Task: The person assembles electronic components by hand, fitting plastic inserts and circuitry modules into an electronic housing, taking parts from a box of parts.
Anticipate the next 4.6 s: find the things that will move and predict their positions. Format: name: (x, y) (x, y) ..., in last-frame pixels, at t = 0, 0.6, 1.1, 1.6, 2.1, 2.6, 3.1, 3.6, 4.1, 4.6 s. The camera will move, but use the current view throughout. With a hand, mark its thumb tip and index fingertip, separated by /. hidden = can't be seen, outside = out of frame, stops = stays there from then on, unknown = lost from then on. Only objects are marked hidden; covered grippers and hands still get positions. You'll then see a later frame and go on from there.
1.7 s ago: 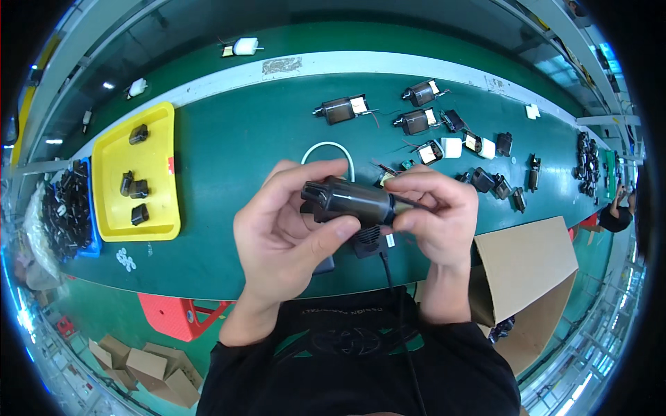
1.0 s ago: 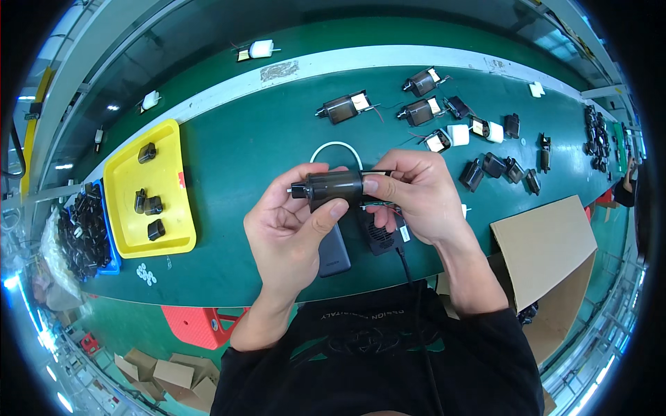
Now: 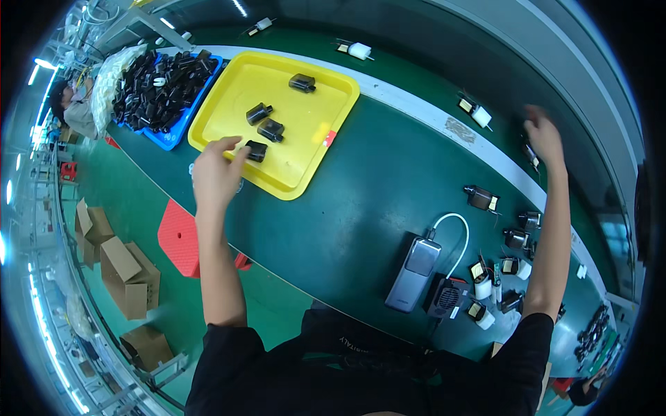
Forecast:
dark translucent plastic housing: (255, 151) (253, 145) (303, 151) (433, 189) (460, 221) (476, 248) (452, 247) (449, 285) (498, 311) (498, 284)
white insert with circuit module: (477, 112) (501, 130) (517, 143) (507, 245) (522, 281) (523, 290) (501, 283) (494, 279) (514, 291) (532, 302)
left hand: (240, 151)/(235, 141) (254, 160)/(254, 130) (303, 168)/(293, 134) (414, 186)/(426, 165) (456, 229)/(458, 200) (467, 255)/(469, 224) (469, 272)/(470, 234) (476, 303)/(494, 285) (478, 311)/(499, 294) (479, 296)/(498, 250)
right hand: (533, 124)/(531, 107) (490, 127)/(474, 118) (524, 149)/(522, 142) (472, 246)/(481, 216) (481, 269)/(499, 250) (478, 275)/(499, 259) (477, 280)/(506, 260) (484, 288)/(498, 266) (487, 306)/(500, 279) (492, 303)/(518, 263)

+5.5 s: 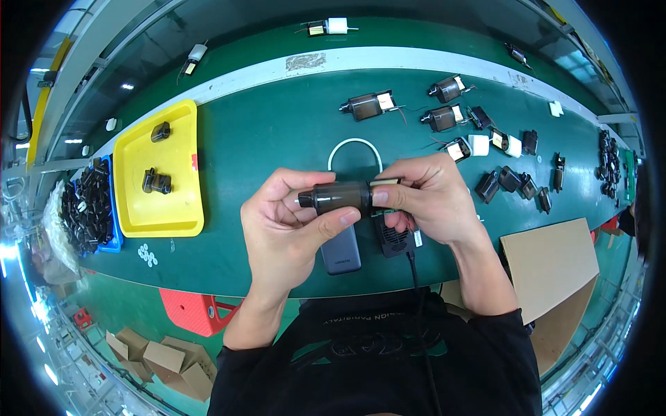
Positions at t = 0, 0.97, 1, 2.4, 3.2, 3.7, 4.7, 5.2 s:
dark translucent plastic housing: (338, 199) hidden hidden (517, 39) stops
dark translucent plastic housing: (161, 184) (161, 184) (161, 184) (294, 185) (352, 200) (349, 198) (330, 186) (398, 221)
white insert with circuit module: (331, 26) (331, 26) (331, 26) (380, 204) (416, 189) (416, 186) (389, 192) (403, 198)
left hand: (349, 212)/(329, 178) (158, 225)/(151, 217) (159, 223)/(152, 215) (243, 184)/(280, 162) (356, 208)/(353, 168) (354, 210)/(349, 172) (347, 214)/(316, 160) (387, 238)/(365, 188)
right hand: (366, 187)/(368, 190) (439, 26)/(423, 1) (430, 25)/(410, 2) (363, 231)/(362, 179) (407, 200)/(403, 165) (392, 195)/(393, 161) (388, 196)/(389, 194) (403, 230)/(398, 173)

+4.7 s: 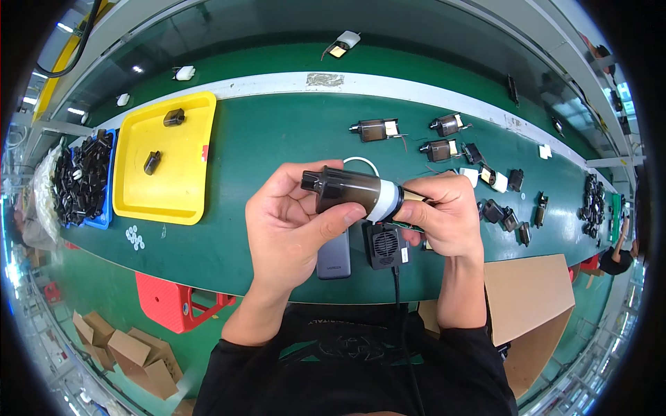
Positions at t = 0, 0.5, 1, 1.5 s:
dark translucent plastic housing: (343, 190) (397, 227) (413, 247) (409, 259)
white insert with circuit module: (393, 201) (411, 203) (399, 213) (401, 224)
left hand: (354, 216)/(335, 166) (387, 241)/(378, 192) (395, 254)/(395, 234) (397, 260)/(401, 240)
right hand: (389, 207)/(389, 207) (399, 238)/(401, 188) (410, 244)/(408, 202) (418, 255)/(414, 214)

